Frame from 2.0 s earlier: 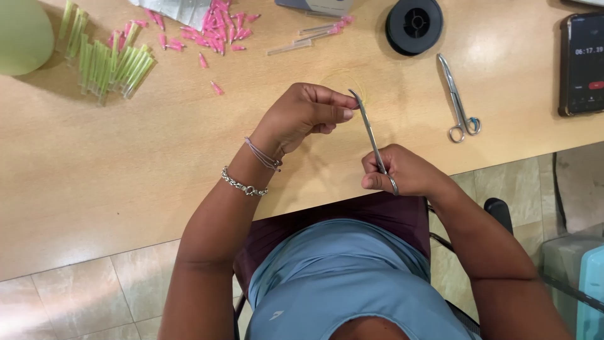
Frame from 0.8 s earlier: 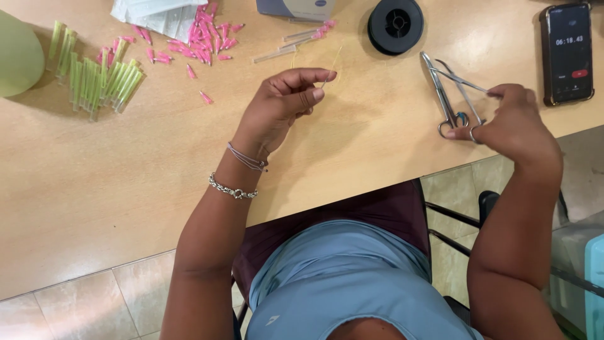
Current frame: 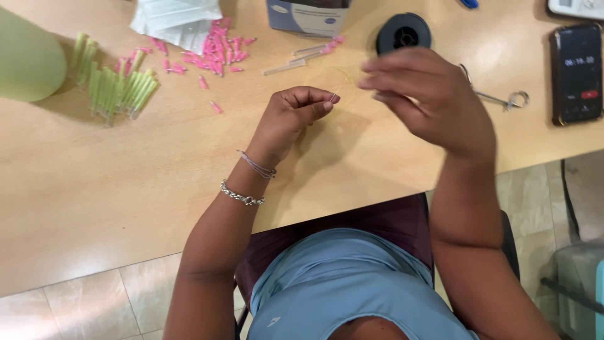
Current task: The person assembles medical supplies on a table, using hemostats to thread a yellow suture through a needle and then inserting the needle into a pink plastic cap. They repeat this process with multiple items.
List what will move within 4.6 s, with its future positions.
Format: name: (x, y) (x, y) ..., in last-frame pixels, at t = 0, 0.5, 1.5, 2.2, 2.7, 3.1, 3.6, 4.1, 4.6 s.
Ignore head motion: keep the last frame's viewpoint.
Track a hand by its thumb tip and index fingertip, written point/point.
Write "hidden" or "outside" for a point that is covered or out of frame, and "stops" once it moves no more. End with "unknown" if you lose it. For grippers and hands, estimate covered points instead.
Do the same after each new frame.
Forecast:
yellow suture with needle: (340, 93) (333, 83) (293, 64) (310, 75) (331, 86) (292, 57) (324, 89) (323, 77) (293, 58)
left hand: (331, 106)/(334, 99) (325, 95)/(328, 90) (301, 75)/(294, 48) (311, 90)/(311, 58) (327, 108)/(333, 84) (297, 73)/(292, 43) (323, 107)/(328, 80) (320, 96)/(324, 75) (301, 74)/(297, 43)
right hand: (373, 91)/(363, 80) (330, 74)/(329, 72) (304, 86)/(307, 87) (323, 71)/(324, 72) (333, 60)/(331, 61) (306, 89)/(307, 89) (324, 66)/(323, 66) (327, 70)/(328, 69) (307, 83)/(312, 82)

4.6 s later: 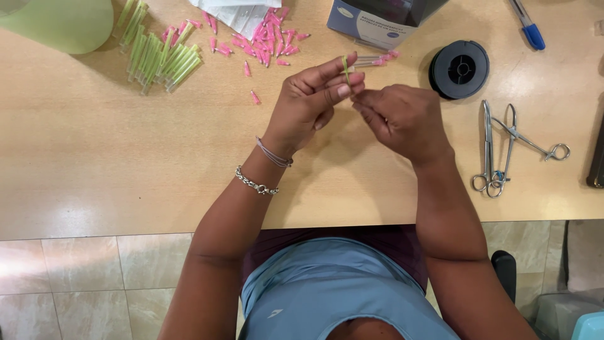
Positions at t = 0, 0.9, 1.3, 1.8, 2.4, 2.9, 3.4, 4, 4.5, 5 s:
yellow suture with needle: (346, 72) (367, 84) (359, 109) (360, 110) (365, 92) (363, 91) (357, 95) (350, 98) (355, 101) (382, 76)
left hand: (350, 89)/(354, 56) (361, 99)/(368, 82) (358, 120)/(364, 99) (366, 123)/(369, 104) (359, 96)/(357, 81) (352, 88)/(354, 89) (350, 109)/(345, 108) (348, 94)/(354, 91) (350, 102)/(353, 99) (336, 80)/(342, 70)
right hand: (356, 100)/(360, 100) (385, 82)/(386, 82) (367, 101)/(357, 100) (361, 104)/(366, 102) (378, 88)/(379, 91) (375, 86)/(376, 87) (349, 105)/(335, 79) (350, 100)/(349, 93) (357, 96)/(358, 97) (387, 69)/(388, 71)

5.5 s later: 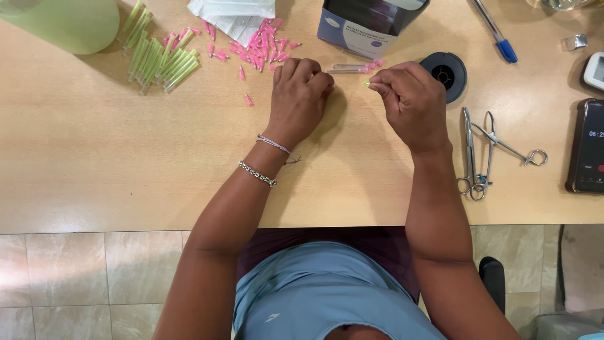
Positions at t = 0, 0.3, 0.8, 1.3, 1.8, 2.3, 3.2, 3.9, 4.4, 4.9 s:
yellow suture with needle: (367, 84) (361, 87) (356, 88) (352, 90) (350, 92) (348, 94) (357, 92) (355, 101) (359, 106) (350, 102)
clear plastic needle cap: hidden hidden (343, 88) (344, 90) (343, 92) (343, 92) (352, 93) (353, 100) (360, 104) (355, 101)
left hand: (328, 83)/(325, 86) (325, 84)/(331, 84) (344, 90)/(351, 84) (347, 90)/(353, 85) (347, 90)/(354, 85) (349, 98)/(350, 80) (354, 102)/(356, 91) (351, 109)/(350, 107) stops
right hand: (371, 80)/(375, 79) (365, 83)/(369, 82) (361, 81)/(364, 84) (358, 84)/(360, 86) (355, 86)/(356, 89) (350, 90)/(351, 89) (363, 88)/(363, 84) (350, 111)/(350, 93) (359, 108)/(361, 101) (348, 108)/(354, 104)

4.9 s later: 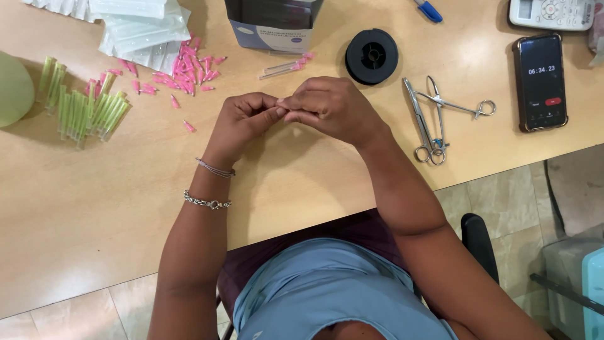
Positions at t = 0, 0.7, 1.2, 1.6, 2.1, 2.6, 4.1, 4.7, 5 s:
yellow suture with needle: (282, 108) (285, 107) (287, 103) (281, 95) (280, 94) (275, 94) hidden (119, 114) hidden
clear plastic needle cap: (282, 108) (285, 107) (287, 104) (281, 97) (279, 96) (275, 96) hidden (119, 114) hidden
left hand: (284, 110)/(285, 111) (284, 112)/(285, 111) (284, 108)/(292, 108) (280, 103)/(289, 93) (277, 103)/(287, 90) (274, 100)/(282, 87) (134, 105)/(112, 99) (136, 113)/(88, 105) (165, 95)/(123, 87)
right hand: (280, 115)/(284, 110) (286, 106)/(289, 108) (287, 104)/(290, 96) (284, 93)/(290, 91) (282, 92)/(282, 85) (278, 93)/(278, 87) (300, 74)/(296, 70) (293, 81)/(295, 72) (296, 81)/(291, 68)

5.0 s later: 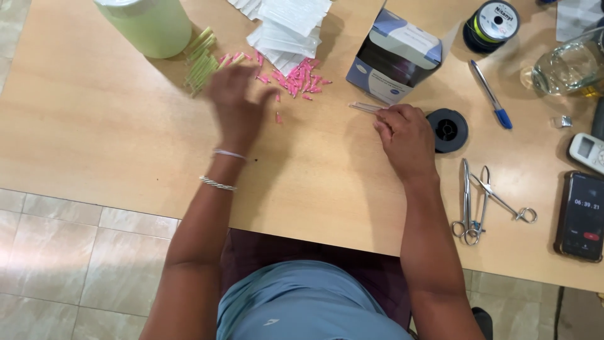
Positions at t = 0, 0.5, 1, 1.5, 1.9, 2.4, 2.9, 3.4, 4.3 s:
needle with pink hub: hidden hidden (381, 125) (391, 131) (447, 127) (380, 141) (385, 137) stops
clear plastic needle cap: (363, 109) (368, 116) (373, 124) (378, 132) (370, 126) (361, 118) (353, 111) (339, 112) (339, 112)
black spool of yellow thread: (446, 130) (446, 130) (446, 130) (446, 130) (446, 130) (446, 130) (444, 131) (436, 162) (465, 204)
left hand: (278, 89)/(258, 69) (371, 125)/(368, 122) (371, 131)/(375, 127) (372, 140)/(371, 140) (350, 117)/(355, 119) (344, 121)/(349, 113) (348, 121)/(352, 108) (386, 170)/(392, 141) (283, 151)/(274, 106)
right hand: (378, 123)/(379, 112) (372, 126)/(377, 120) (388, 122)/(388, 122) (393, 129)/(394, 122) (467, 123)/(471, 114) (390, 149)/(386, 142) (414, 136)/(475, 109) (414, 194)/(474, 142) (472, 223)/(478, 199)

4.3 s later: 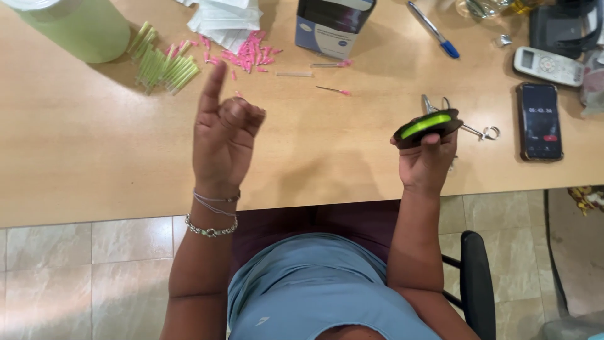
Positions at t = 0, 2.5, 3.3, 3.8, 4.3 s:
black spool of yellow thread: (427, 127) (437, 124) (393, 124) (436, 111) (400, 86)
right hand: (435, 139)/(438, 120) (407, 129)/(424, 119) (372, 132)/(406, 117) (407, 117)/(443, 109) (385, 92)/(419, 90)

